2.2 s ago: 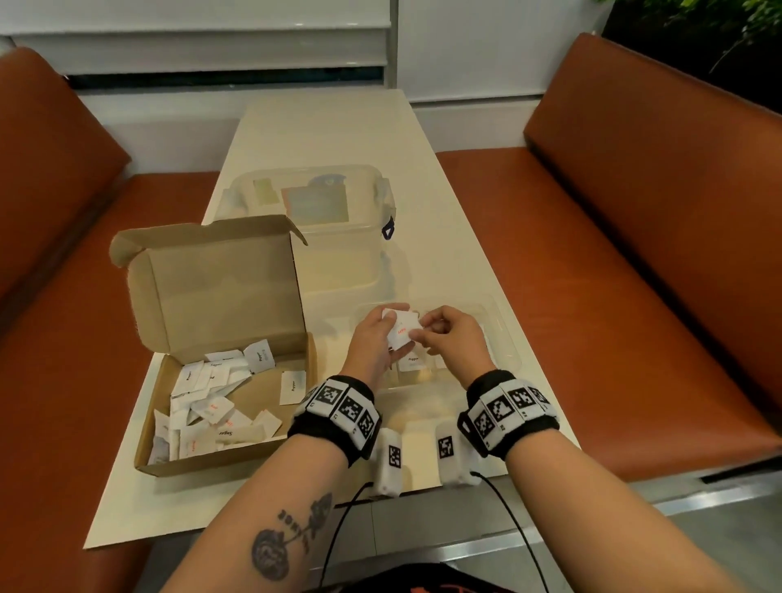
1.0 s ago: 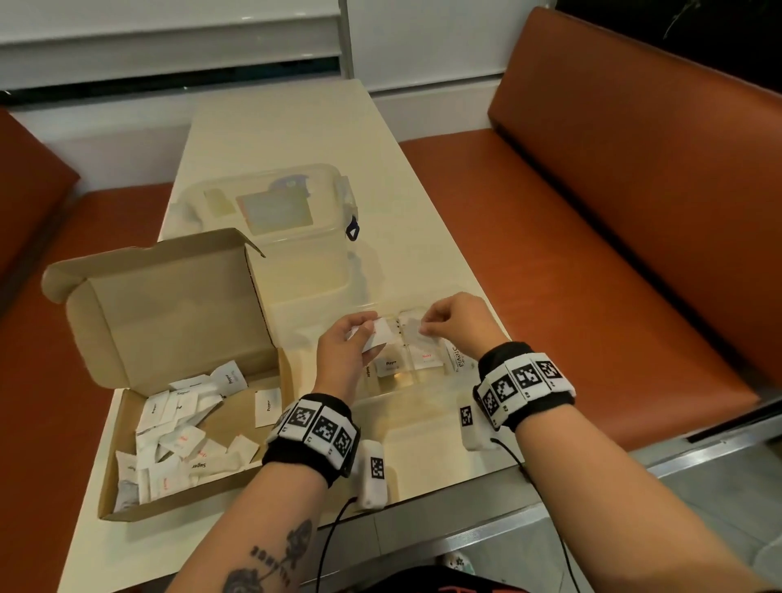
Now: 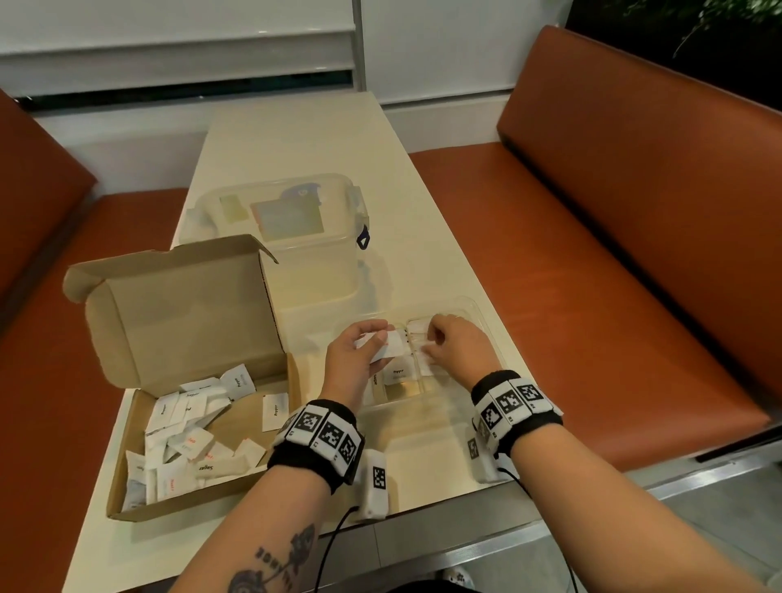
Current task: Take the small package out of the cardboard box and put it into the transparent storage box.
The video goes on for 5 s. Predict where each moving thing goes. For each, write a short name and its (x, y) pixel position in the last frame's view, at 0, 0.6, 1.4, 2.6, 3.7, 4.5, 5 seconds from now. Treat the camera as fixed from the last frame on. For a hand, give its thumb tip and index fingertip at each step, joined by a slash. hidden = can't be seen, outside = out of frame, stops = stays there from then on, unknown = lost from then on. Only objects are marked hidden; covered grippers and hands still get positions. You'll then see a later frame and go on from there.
small stack of white sachets: (386, 345) (382, 342) (380, 347) (376, 350) (390, 323) (427, 350) (426, 351)
white sachet with orange print: hidden (408, 338) (420, 327) (424, 345) hidden hidden hidden
left hand: (384, 332)/(387, 324) (378, 325)/(389, 319) (375, 333)/(383, 323) (370, 336)/(380, 327) (382, 317)/(383, 316) (332, 338)/(329, 337) (329, 344)/(331, 340)
right hand: (423, 345)/(432, 343) (411, 320)/(406, 319) (424, 321)/(423, 324) (445, 362)/(434, 363) (383, 320)/(394, 313) (435, 352)/(432, 353) (442, 366)/(441, 365)

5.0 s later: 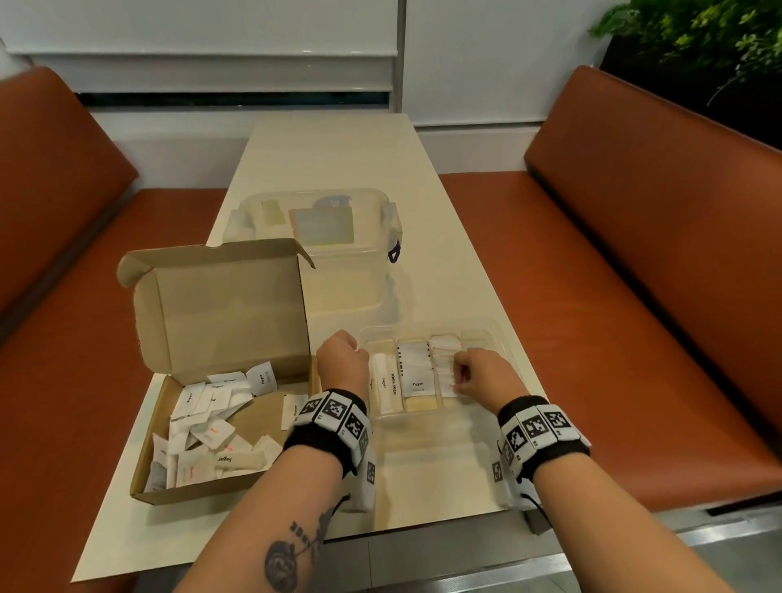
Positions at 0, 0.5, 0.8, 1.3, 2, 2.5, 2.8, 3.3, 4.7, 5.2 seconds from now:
right hand: (462, 384)/(461, 383) (458, 381)/(461, 378) (446, 370)/(449, 332) (449, 377)/(434, 334) (453, 367)/(431, 340) (459, 375)/(440, 357) (456, 376)/(435, 341) (447, 379)/(439, 338) (410, 374)/(407, 349) (413, 378)/(405, 356)

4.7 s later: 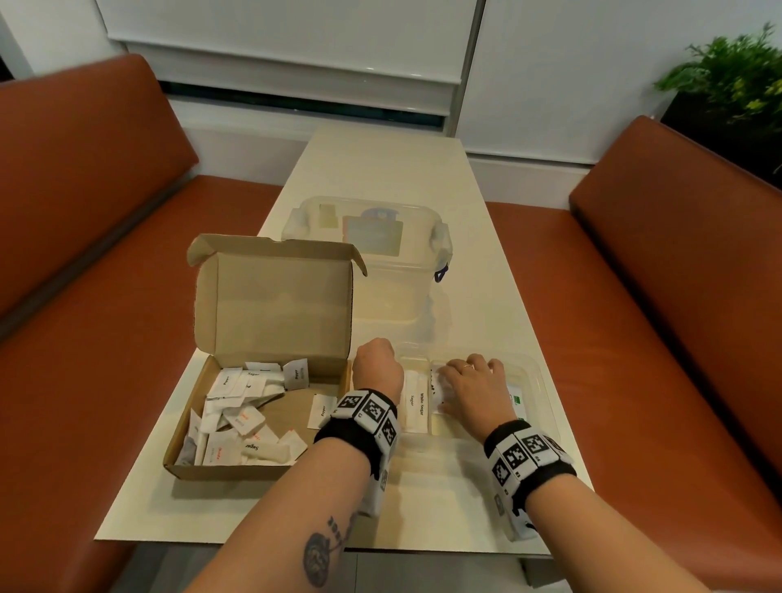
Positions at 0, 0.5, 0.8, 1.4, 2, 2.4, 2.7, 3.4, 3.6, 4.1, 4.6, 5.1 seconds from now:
handful of white sachets: hidden hidden hidden hidden hidden hidden hidden hidden hidden (260, 331) (335, 340) (433, 368)
left hand: (379, 362)/(392, 362) (379, 361)/(392, 362) (379, 361)/(393, 361) (379, 362)/(394, 365) (396, 344)/(381, 350) (240, 346)/(238, 351) (181, 381)/(190, 385) (185, 377)/(188, 380) (183, 379)/(189, 382) (211, 321)/(219, 340) (322, 307)/(357, 319) (421, 351)/(448, 356)
right hand: (439, 395)/(439, 369) (443, 400)/(436, 376) (443, 393)/(435, 382) (447, 399)/(445, 390) (411, 373)/(410, 357) (284, 389)/(284, 369) (263, 395)/(246, 370) (231, 389)/(220, 378) (236, 378)/(237, 379) (263, 335)/(272, 342) (328, 353)/(319, 332) (441, 379)/(425, 360)

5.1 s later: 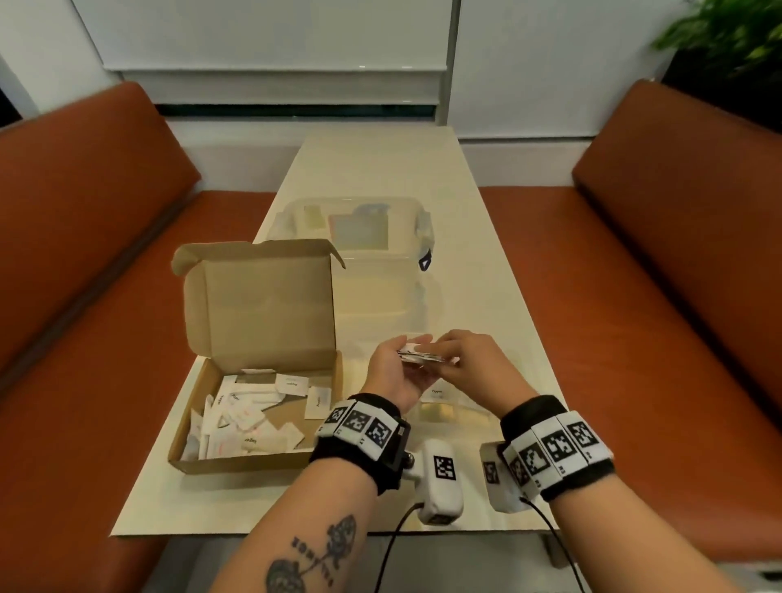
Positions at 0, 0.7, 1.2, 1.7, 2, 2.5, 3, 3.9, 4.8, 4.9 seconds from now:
handful of white sachets: (418, 355) (436, 337) (414, 328) (426, 344) (421, 349) (406, 335) (403, 319) (367, 344) (371, 338) (370, 337)
long white stick sachet: hidden hidden hidden (426, 322) (433, 317) (424, 327) (424, 344) (394, 371) (404, 351) (411, 346)
left hand: (406, 339)/(432, 342) (407, 330)/(438, 324) (433, 325)/(435, 313) (421, 332)/(435, 317) (416, 334)/(427, 322) (421, 315)/(419, 324) (425, 313)/(419, 319) (367, 315)/(381, 315) (359, 314)/(375, 315) (355, 315)/(370, 315)
right hand: (425, 365)/(409, 347) (446, 358)/(432, 337) (432, 343)/(420, 335) (441, 325)/(437, 318) (446, 323)/(446, 329) (432, 325)/(433, 334) (424, 337)/(426, 332) (400, 382)/(399, 373) (416, 346)/(414, 352) (434, 339)/(428, 344)

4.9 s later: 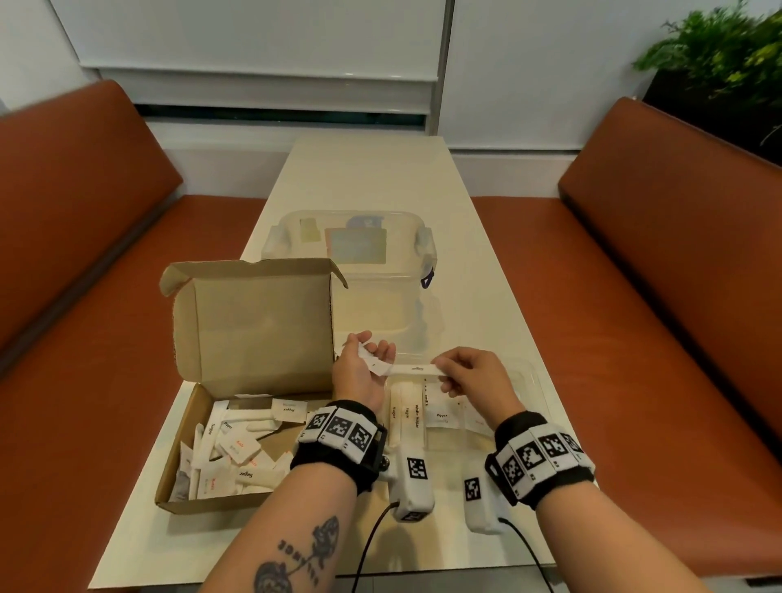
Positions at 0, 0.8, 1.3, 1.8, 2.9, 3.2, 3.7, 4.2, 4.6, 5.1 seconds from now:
handful of white sachets: (371, 359) (400, 351) (398, 346) (390, 348) (374, 359) (370, 361) (414, 362) (413, 370) (441, 379) (431, 376)
long white stick sachet: (415, 369) (447, 351) (444, 344) (424, 370) (407, 411) (403, 410) hidden hidden hidden hidden
white pepper sachet: hidden hidden hidden hidden hidden hidden (421, 374) (449, 384) (466, 371) (464, 388)
left hand: (355, 336)/(372, 336) (429, 350)/(420, 362) (427, 338)/(424, 346) (412, 339)/(407, 360) (385, 369)/(375, 370) (381, 356)/(368, 366) (402, 334)/(428, 337) (414, 348)/(430, 346) (471, 388)/(462, 391) (451, 384)/(450, 392)
right hand: (439, 362)/(433, 367) (449, 351)/(448, 328) (442, 339)/(446, 338) (427, 374)/(443, 372) (422, 404)/(416, 390) (411, 409)/(411, 382) (438, 359)/(436, 365) (460, 378)/(458, 371) (479, 369)/(487, 370) (470, 392)/(468, 383)

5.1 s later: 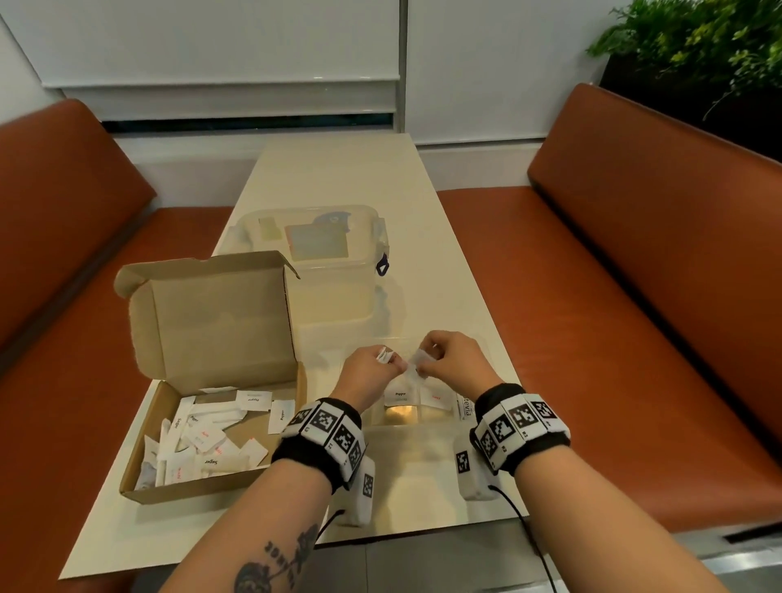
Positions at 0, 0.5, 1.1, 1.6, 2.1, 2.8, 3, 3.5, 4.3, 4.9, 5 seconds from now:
handful of white sachets: (384, 356) (344, 354) (339, 355) (373, 368) (372, 363) (364, 348) (364, 349) (366, 350) (366, 358) stops
white pepper sachet: (415, 364) (399, 386) (394, 387) hidden hidden hidden hidden hidden hidden hidden hidden
white pepper sachet: hidden hidden hidden hidden (387, 355) (397, 389) (396, 389) (394, 390) (396, 396) stops
left hand: (404, 362)/(402, 369) (362, 338)/(374, 352) (349, 336)/(370, 350) (374, 338)/(394, 348) (387, 352)/(387, 354) (366, 343)/(373, 345) (366, 343)/(375, 344) (367, 344)/(375, 344) (385, 345)/(386, 357) (388, 353)/(389, 362) (390, 352)/(390, 361)
right hand: (421, 367)/(418, 359) (400, 382)/(405, 386) (409, 393)/(410, 391) (404, 356)/(400, 358) (407, 353)/(405, 359) (401, 386)/(405, 391) (398, 389)/(402, 391) (405, 392)/(399, 387) (395, 347)/(397, 348) stops

